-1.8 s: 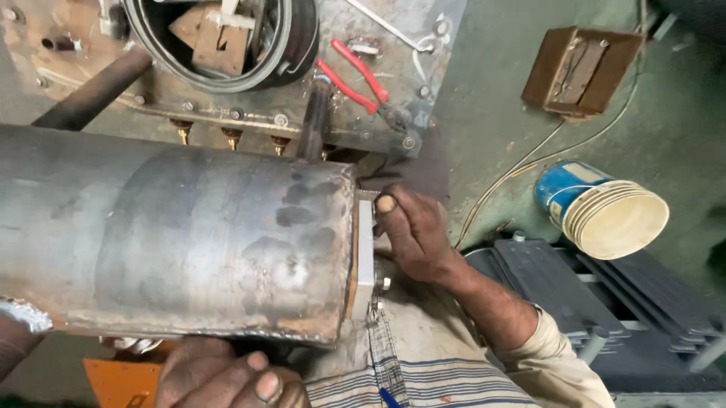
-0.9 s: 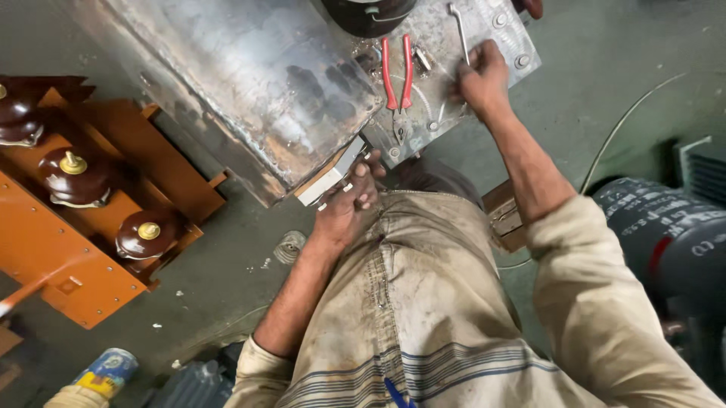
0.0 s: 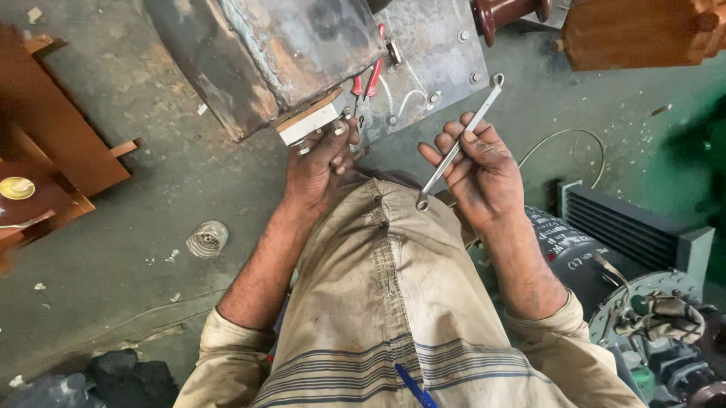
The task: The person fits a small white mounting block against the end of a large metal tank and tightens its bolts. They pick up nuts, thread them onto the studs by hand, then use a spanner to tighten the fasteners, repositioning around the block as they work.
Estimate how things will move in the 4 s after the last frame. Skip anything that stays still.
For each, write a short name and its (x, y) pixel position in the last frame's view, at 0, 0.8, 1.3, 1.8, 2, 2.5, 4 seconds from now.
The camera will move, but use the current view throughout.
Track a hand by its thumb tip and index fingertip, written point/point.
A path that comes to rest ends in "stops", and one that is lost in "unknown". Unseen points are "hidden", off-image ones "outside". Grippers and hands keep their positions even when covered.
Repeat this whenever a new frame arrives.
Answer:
silver ring spanner: (459, 143) (413, 199) (415, 120) (417, 124) (424, 113) hidden (458, 75)
left hand: (340, 130)/(347, 125) (369, 170)/(376, 156) (372, 129)/(369, 116) (356, 129)/(365, 120) (359, 132)/(364, 124) (360, 135)/(355, 120) (354, 104)/(381, 114)
right hand: (469, 136)/(464, 121) (472, 192)/(427, 182) (433, 122)/(435, 101) (412, 126)/(408, 97) (417, 116)/(420, 97) (365, 116)/(376, 107) (524, 4)/(510, 13)

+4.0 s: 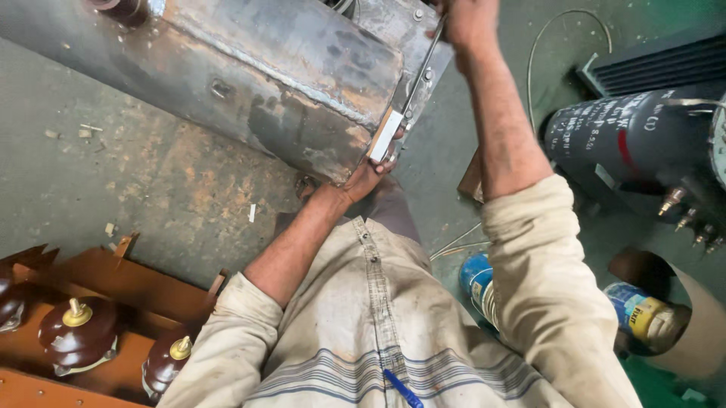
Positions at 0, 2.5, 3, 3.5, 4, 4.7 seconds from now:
silver ring spanner: (429, 57) (378, 243) (341, 260) (248, 246) (243, 255) hidden
small steel bolt: hidden hidden hidden (392, 157) (372, 152) (378, 156)
left hand: (368, 131)/(391, 124) (383, 242)/(391, 251) (365, 251)/(358, 259) (243, 229)/(279, 249) (267, 226)/(294, 254) (259, 228)/(291, 269)
right hand: outside (454, 191)/(457, 193) (422, 195)/(418, 188) (395, 165)/(392, 151) (371, 164)/(386, 158) (377, 165)/(387, 154)

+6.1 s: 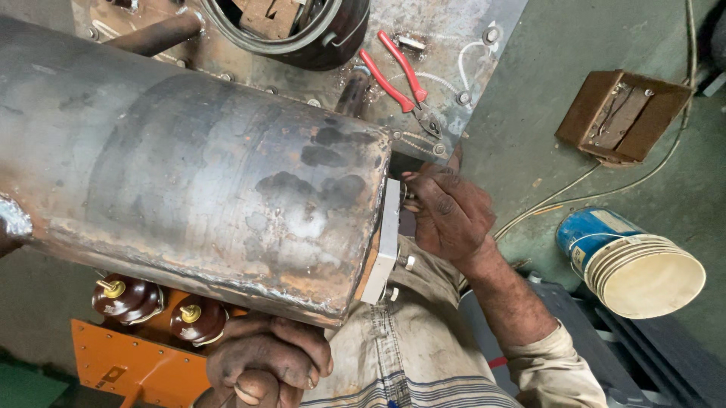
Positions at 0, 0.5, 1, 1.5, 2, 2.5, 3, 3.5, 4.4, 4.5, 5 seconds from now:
silver ring spanner: hidden hidden outside outside hidden hidden hidden hidden hidden hidden (243, 371)
left hand: (238, 382)/(302, 368) (240, 382)/(305, 370) (235, 379)/(300, 366) (235, 392)/(302, 371) (237, 388)/(302, 373) (238, 386)/(304, 374) (232, 385)/(302, 371) (244, 375)/(299, 375) (263, 340)/(294, 377) (251, 364)/(298, 372) (239, 364)/(297, 348)
right hand: (408, 192)/(413, 176) (402, 196)/(413, 180) (411, 194)/(409, 184) (407, 198)/(413, 185) (411, 194)/(416, 184) (407, 198)/(412, 184) (408, 195)/(418, 185) (412, 196)/(420, 184) (411, 184)/(413, 189) (413, 180)/(415, 194) (435, 172)/(414, 164)

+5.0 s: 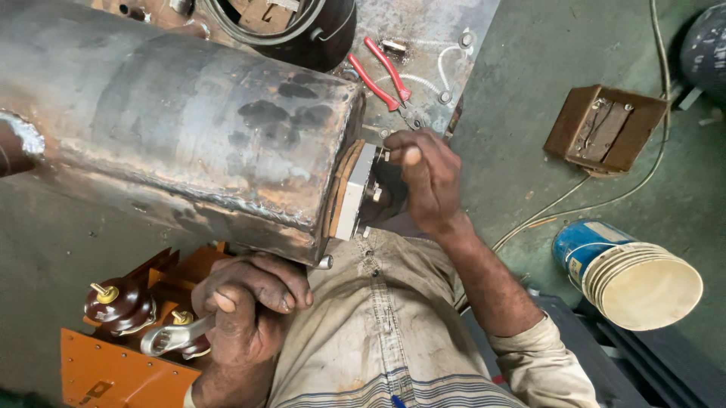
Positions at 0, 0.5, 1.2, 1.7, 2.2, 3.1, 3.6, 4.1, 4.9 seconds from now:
silver ring spanner: (227, 314) (226, 314) (358, 322) (505, 115) (440, 73) (478, 44) (448, 105) (475, 113) (420, 65)
left hand: (222, 299)/(280, 304) (224, 298)/(280, 307) (362, 309)/(401, 273) (404, 164)/(395, 146) (402, 151)/(396, 124) (424, 135)/(418, 125) (440, 137)/(428, 124) (427, 160)/(419, 109) (409, 153)/(420, 114)
right hand: (412, 149)/(395, 147) (386, 159)/(390, 165) (413, 289)/(405, 264) (511, 125)/(519, 106) (443, 80)/(434, 53) (484, 52)/(462, 32) (452, 115)/(449, 108) (478, 115)/(478, 105) (434, 64)/(415, 51)

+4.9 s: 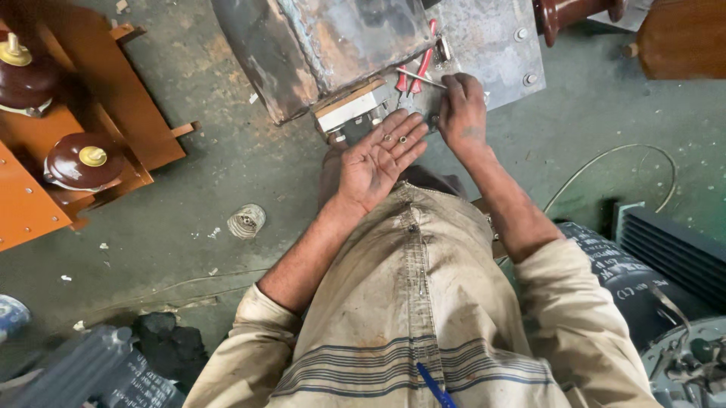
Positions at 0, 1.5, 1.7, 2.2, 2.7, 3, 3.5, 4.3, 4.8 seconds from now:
silver ring spanner: (437, 83) (451, 67) (451, 67) (451, 67) (451, 67) (451, 67) (451, 67) (455, 90) (490, 84)
left hand: (376, 128)/(405, 113) (338, 129)/(364, 137) (331, 129)/(356, 135) (328, 129)/(351, 132) (329, 127)/(351, 125) (330, 126)/(352, 124) (341, 120)/(363, 114) (381, 136)/(381, 131) (391, 128)/(400, 102)
right hand: (442, 92)/(440, 71) (406, 154)/(413, 141) (405, 150)/(409, 139) (402, 143)/(405, 135) (422, 132)/(391, 146) (392, 131)/(402, 123) (400, 121)/(384, 134) (436, 117)/(431, 82) (477, 101)/(473, 84)

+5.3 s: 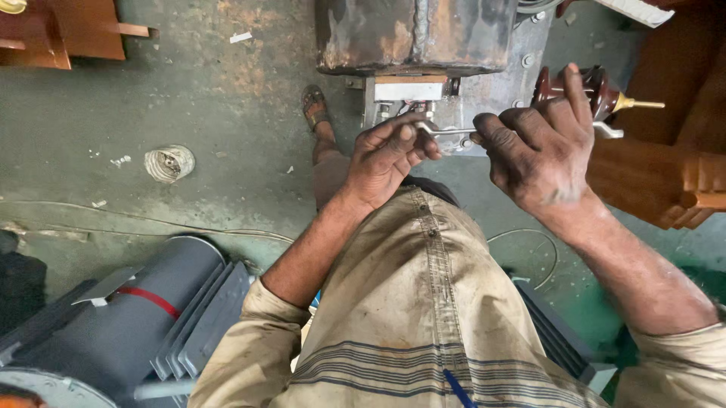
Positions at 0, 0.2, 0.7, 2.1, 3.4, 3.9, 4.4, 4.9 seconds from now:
silver ring spanner: (510, 130) (523, 126) (514, 150) hidden hidden (330, 157) (439, 167) hidden
left hand: (404, 132)/(423, 118) (403, 122)/(417, 118) (400, 122)/(413, 118) (361, 117)/(369, 112) (399, 108)/(409, 120) (412, 120)/(424, 126) (414, 125)/(424, 142) (394, 115)/(404, 116)
right hand: (478, 131)/(477, 117) (488, 128)/(488, 116) (486, 151)/(483, 125) (384, 141)/(364, 131) (470, 102)/(463, 88) (299, 166)/(292, 164) (475, 243)/(442, 229) (417, 130)/(415, 115)

